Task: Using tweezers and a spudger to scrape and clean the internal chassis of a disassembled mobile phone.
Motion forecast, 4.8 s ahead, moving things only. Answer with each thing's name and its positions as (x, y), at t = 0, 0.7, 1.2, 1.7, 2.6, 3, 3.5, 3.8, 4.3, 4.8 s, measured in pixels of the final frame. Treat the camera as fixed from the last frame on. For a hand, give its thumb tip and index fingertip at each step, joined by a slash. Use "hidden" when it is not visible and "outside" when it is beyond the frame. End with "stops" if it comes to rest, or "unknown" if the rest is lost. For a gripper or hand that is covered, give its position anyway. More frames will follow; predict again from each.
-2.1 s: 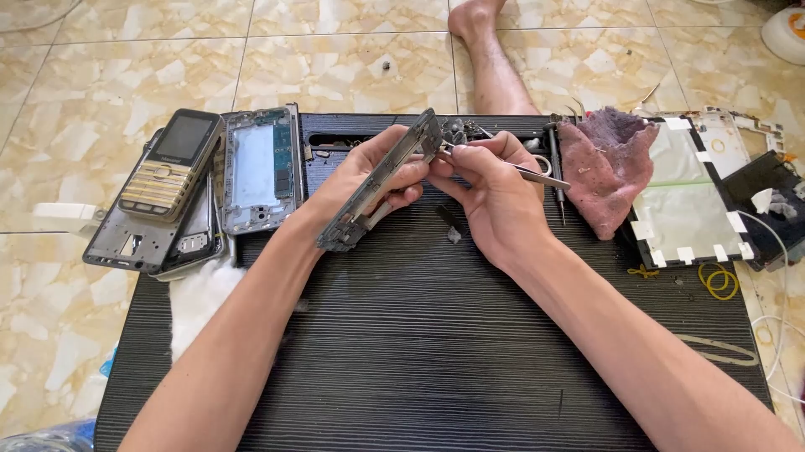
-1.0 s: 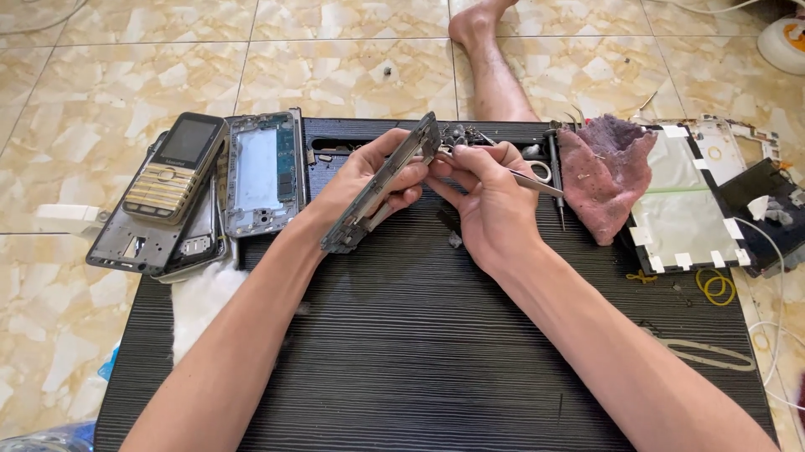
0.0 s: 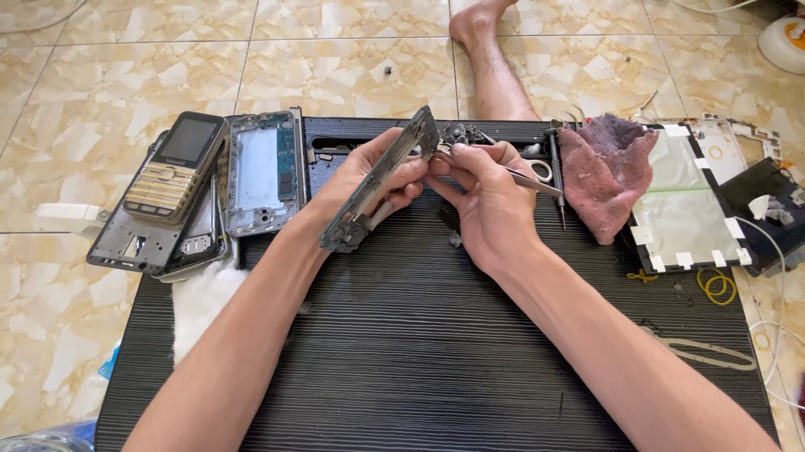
gray phone chassis: (380, 178) (389, 187) (391, 191) (390, 187) (386, 190) stops
left hand: (425, 158)/(427, 143) (413, 173)/(440, 118) (413, 177)/(432, 121) (414, 151)/(432, 113) (417, 159)/(440, 126) (415, 165)/(440, 126) (415, 161)/(438, 128) (413, 159)/(440, 130) (411, 165)/(436, 134) (415, 157)/(443, 145)

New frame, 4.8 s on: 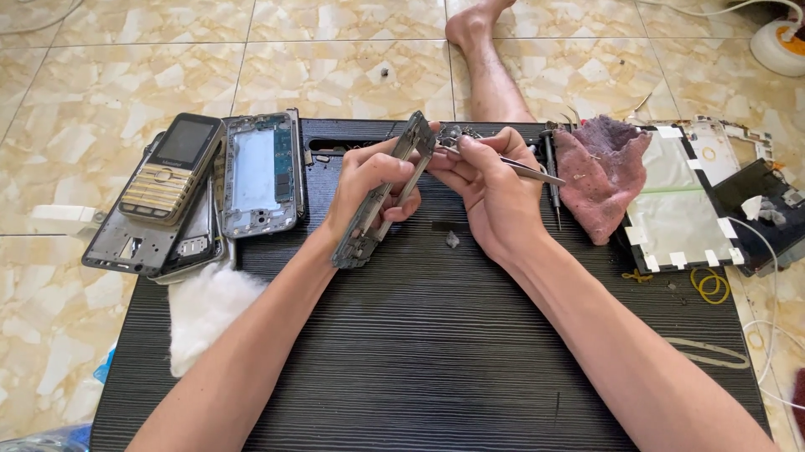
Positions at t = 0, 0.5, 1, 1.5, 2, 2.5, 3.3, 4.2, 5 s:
left hand: (415, 157)/(442, 146) (420, 155)/(440, 149) (418, 160)/(439, 151) (411, 164)/(441, 139) (416, 160)/(439, 152) (419, 159)/(431, 157) (415, 156)/(423, 159) (404, 168)/(432, 150) (401, 162)/(426, 153)

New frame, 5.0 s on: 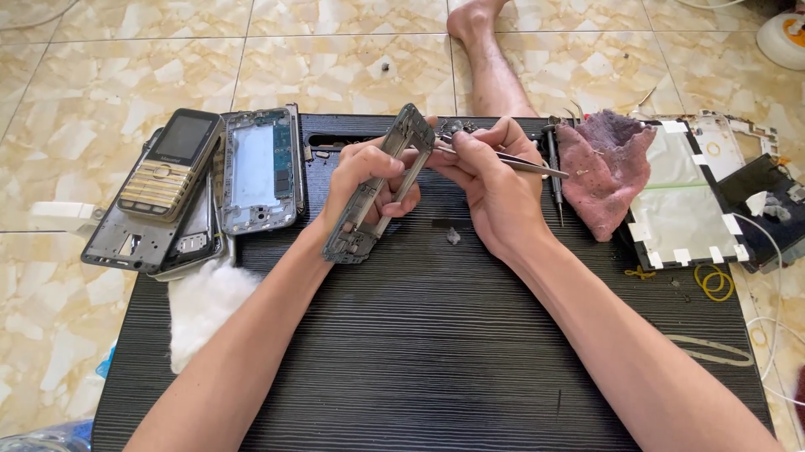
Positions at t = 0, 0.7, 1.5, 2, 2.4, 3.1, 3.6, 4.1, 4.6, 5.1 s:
gray phone chassis: (379, 185) (380, 186) (376, 184) (399, 201) (400, 193) (413, 186) stops
left hand: (401, 159)/(427, 151) (401, 168)/(432, 151) (387, 156)/(434, 123) (399, 164)/(427, 126) (448, 201)/(408, 105) (443, 184)/(415, 128) (446, 181)/(415, 141) stops
right hand: (462, 135)/(480, 141) (461, 135)/(478, 142) (459, 135)/(478, 144) (456, 145)/(481, 141) (462, 162)/(476, 150) (468, 168)/(476, 153) (456, 162)/(469, 154) (458, 159)/(473, 155) (458, 161)/(473, 159) (453, 166)/(471, 162)

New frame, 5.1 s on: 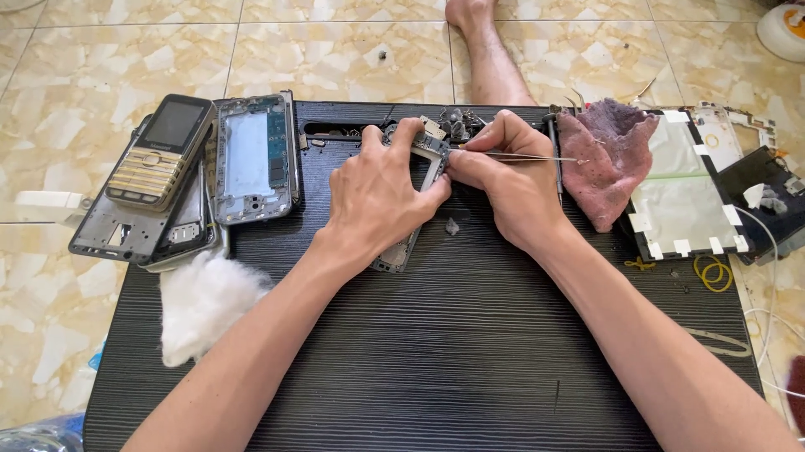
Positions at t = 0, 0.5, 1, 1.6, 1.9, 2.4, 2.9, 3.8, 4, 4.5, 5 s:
gray phone chassis: (418, 178) (405, 186) (406, 180) (402, 181) (401, 181) (406, 182) stops
metal tweezers: (513, 156) (510, 154) (503, 161) (509, 159) (511, 160) (506, 164) (503, 169) (508, 163) (498, 169) (502, 166) (505, 164)
left hand: (445, 175)/(418, 129) (428, 205)/(436, 143) (427, 200)/(422, 122) (431, 198)/(438, 131) (434, 199)/(436, 130) (436, 195)/(435, 133) (425, 201)/(435, 140) stops
right hand: (455, 156)/(474, 152) (447, 179)/(463, 166) (447, 183)/(463, 165) (452, 173)/(470, 165) (455, 176)/(472, 165) (451, 181)/(466, 169) (449, 191)/(463, 179) (455, 182)/(468, 174) (447, 187)/(460, 178) (453, 182)/(466, 175) (454, 180)/(469, 175)

